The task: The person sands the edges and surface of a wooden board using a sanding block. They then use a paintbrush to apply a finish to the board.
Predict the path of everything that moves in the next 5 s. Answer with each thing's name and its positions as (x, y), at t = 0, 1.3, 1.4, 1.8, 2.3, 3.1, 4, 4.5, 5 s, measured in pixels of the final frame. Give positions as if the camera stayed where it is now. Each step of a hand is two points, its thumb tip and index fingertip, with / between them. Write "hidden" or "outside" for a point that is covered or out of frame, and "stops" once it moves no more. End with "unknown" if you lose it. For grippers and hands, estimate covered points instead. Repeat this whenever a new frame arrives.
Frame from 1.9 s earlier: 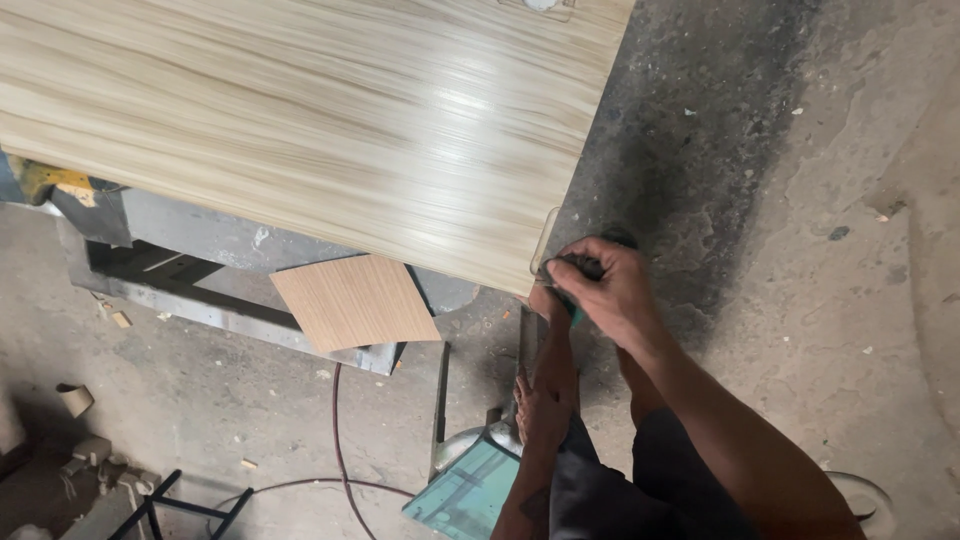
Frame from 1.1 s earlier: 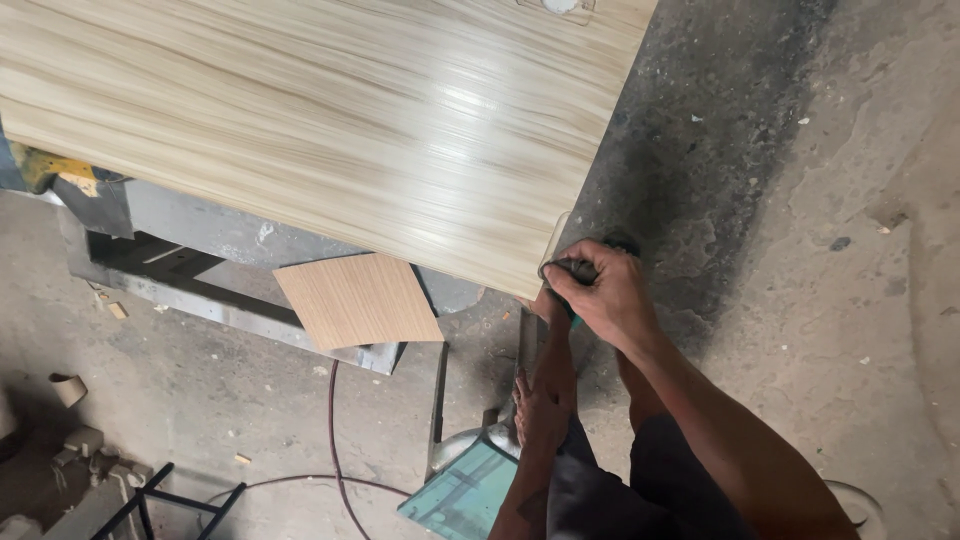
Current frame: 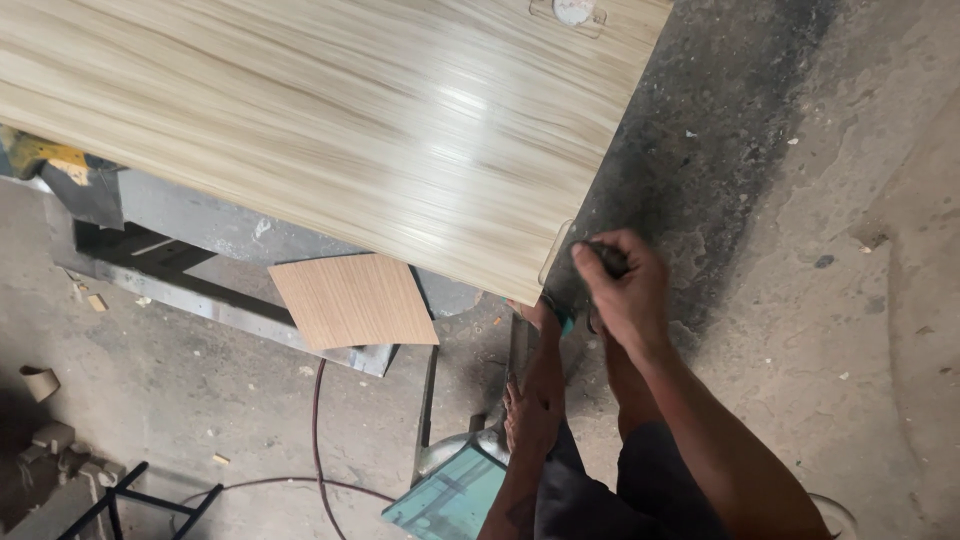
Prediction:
dark brown sanding pad: (603, 258) (618, 278) (630, 294) (683, 276) (717, 196) (671, 85) (706, 68) (690, 77) (686, 93)
left hand: (550, 403)/(527, 383) (547, 396)/(513, 373) (548, 397)/(525, 381) (587, 395)/(551, 378) (507, 324)/(479, 323) (497, 292)/(473, 296) (502, 299)/(469, 306) (496, 307)/(466, 319) (497, 289)/(474, 306)
right hand: (578, 249)/(587, 256) (611, 261)/(605, 261) (626, 277)/(619, 271) (696, 253)/(671, 256) (717, 183)/(712, 170) (670, 82)/(682, 48) (702, 63)/(716, 38) (681, 76)/(692, 58) (673, 96)/(693, 68)

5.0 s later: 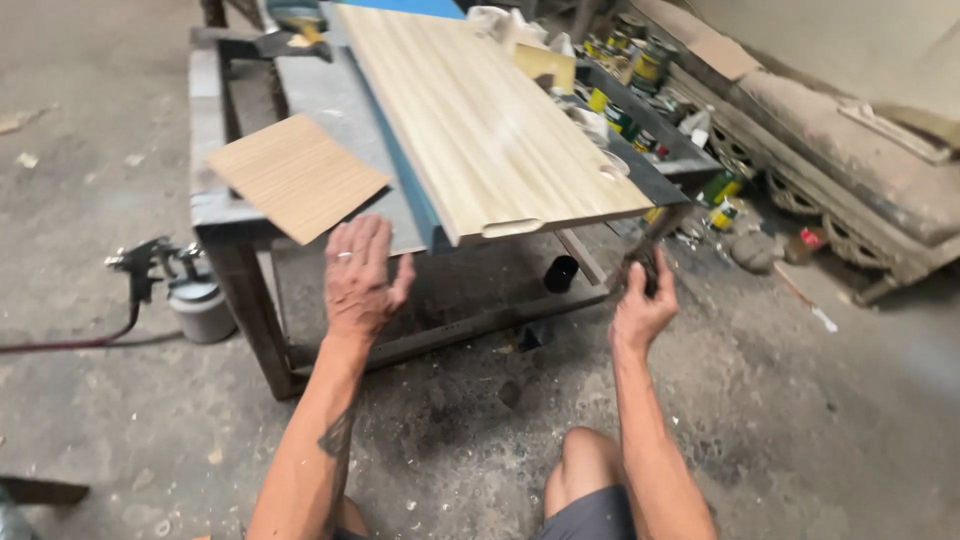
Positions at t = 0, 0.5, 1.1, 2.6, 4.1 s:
dark brown sanding pad: (642, 270) (652, 231) (590, 237) (482, 284) (633, 257)
right hand: (634, 263)/(655, 249) (649, 227)/(669, 212) (584, 235)/(598, 217) (475, 287)/(483, 263) (632, 258)/(650, 239)

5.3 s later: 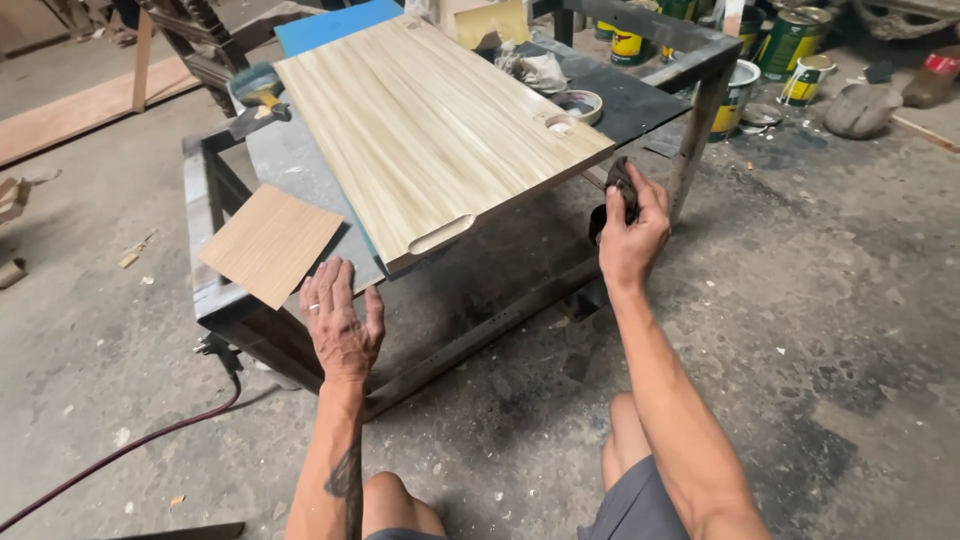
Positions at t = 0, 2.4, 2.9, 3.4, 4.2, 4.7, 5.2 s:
dark brown sanding pad: (619, 191) hidden hidden outside outside hidden hidden

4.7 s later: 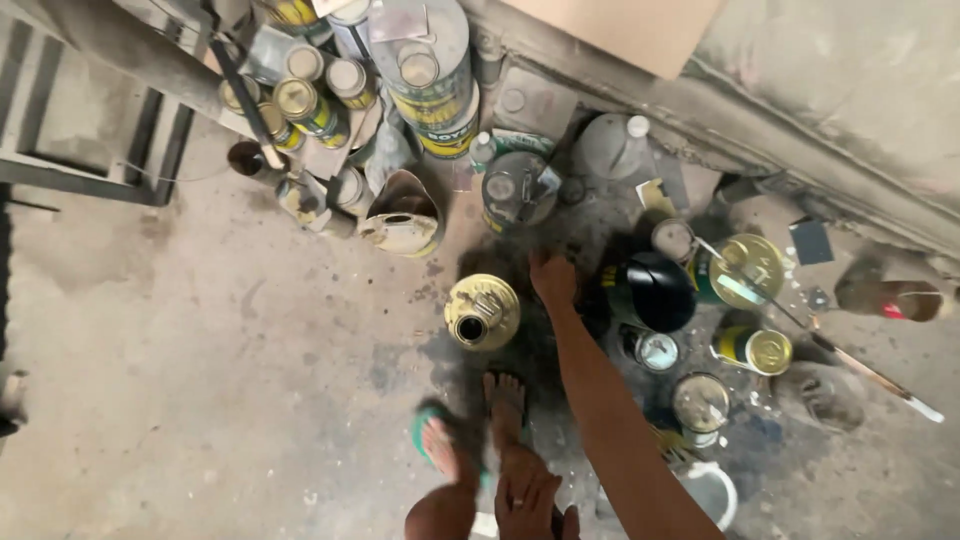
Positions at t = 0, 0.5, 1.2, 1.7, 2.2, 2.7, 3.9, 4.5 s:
paintbrush with metal ferrule: (540, 192) (565, 183) outside outside outside outside outside outside
left hand: (574, 499)/(562, 478) (515, 424)/(493, 405) unknown
right hand: (531, 251)/(536, 274) (541, 213)/(542, 221) outside outside outside outside outside outside

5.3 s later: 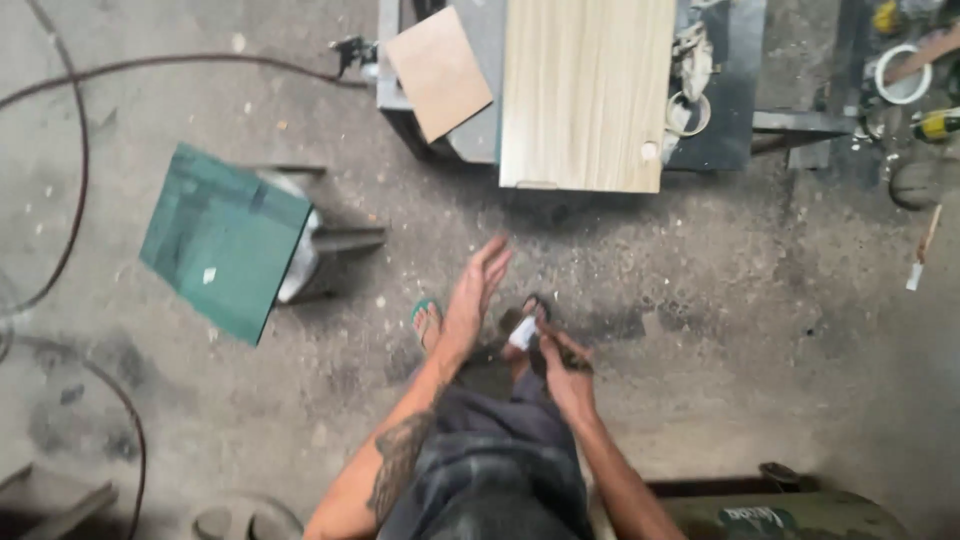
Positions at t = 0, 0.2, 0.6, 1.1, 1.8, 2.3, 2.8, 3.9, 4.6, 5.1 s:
dark brown sanding pad: (540, 361) (529, 398) (542, 331) (564, 289) (535, 277) (537, 264) (535, 266) (506, 266) (499, 274) (535, 276)
paintbrush with metal ferrule: (542, 339) (527, 366) (546, 308) (575, 269) (547, 257) (546, 245) (547, 248) (526, 259) (518, 262) (550, 254)
left hand: (472, 276)/(497, 252) (476, 277)/(474, 263) (460, 186)/(462, 174) (482, 132)/(482, 117) (488, 137)/(483, 116) stops
right hand: (542, 344)/(549, 341) (540, 366)/(523, 355) (554, 314)/(555, 300) (580, 279)/(586, 258) (548, 262)/(551, 248) (549, 247)/(551, 234) (549, 251)/(552, 238) (518, 261)/(531, 253) (511, 269)/(524, 256) (551, 260)/(555, 243)

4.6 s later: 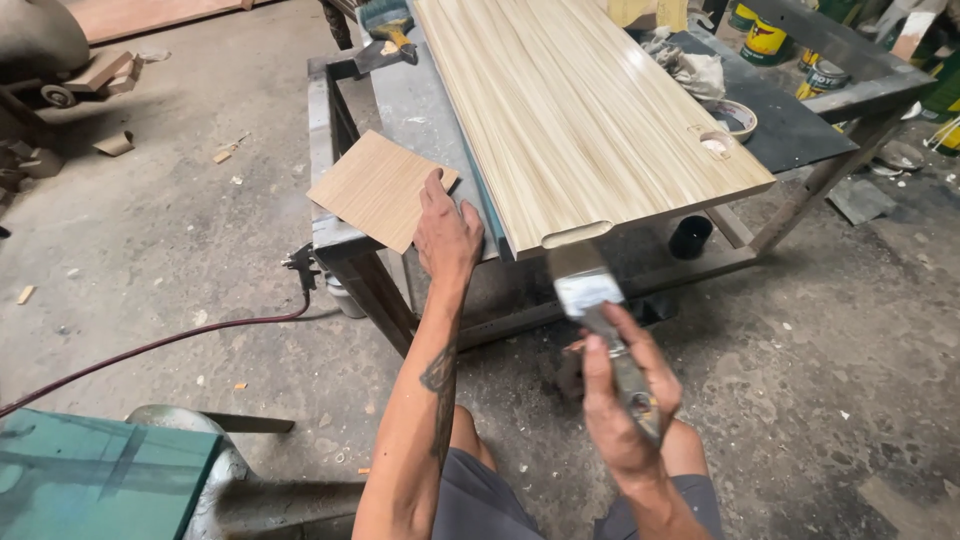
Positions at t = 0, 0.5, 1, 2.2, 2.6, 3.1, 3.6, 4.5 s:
dark brown sanding pad: (574, 372) (651, 360) (657, 338) (602, 371) (591, 407) (725, 326) (670, 294) hidden
paintbrush with metal ferrule: (602, 324) (655, 299) (662, 276) (608, 322) (587, 358) (773, 303) (707, 262) (565, 310)
right hand: (595, 345)/(607, 309) (665, 303)/(652, 279) (670, 281)/(661, 255) (617, 334)/(613, 297) (594, 373)/(581, 339) (750, 312)/(795, 298) (684, 274)/(719, 252) (547, 334)/(582, 307)

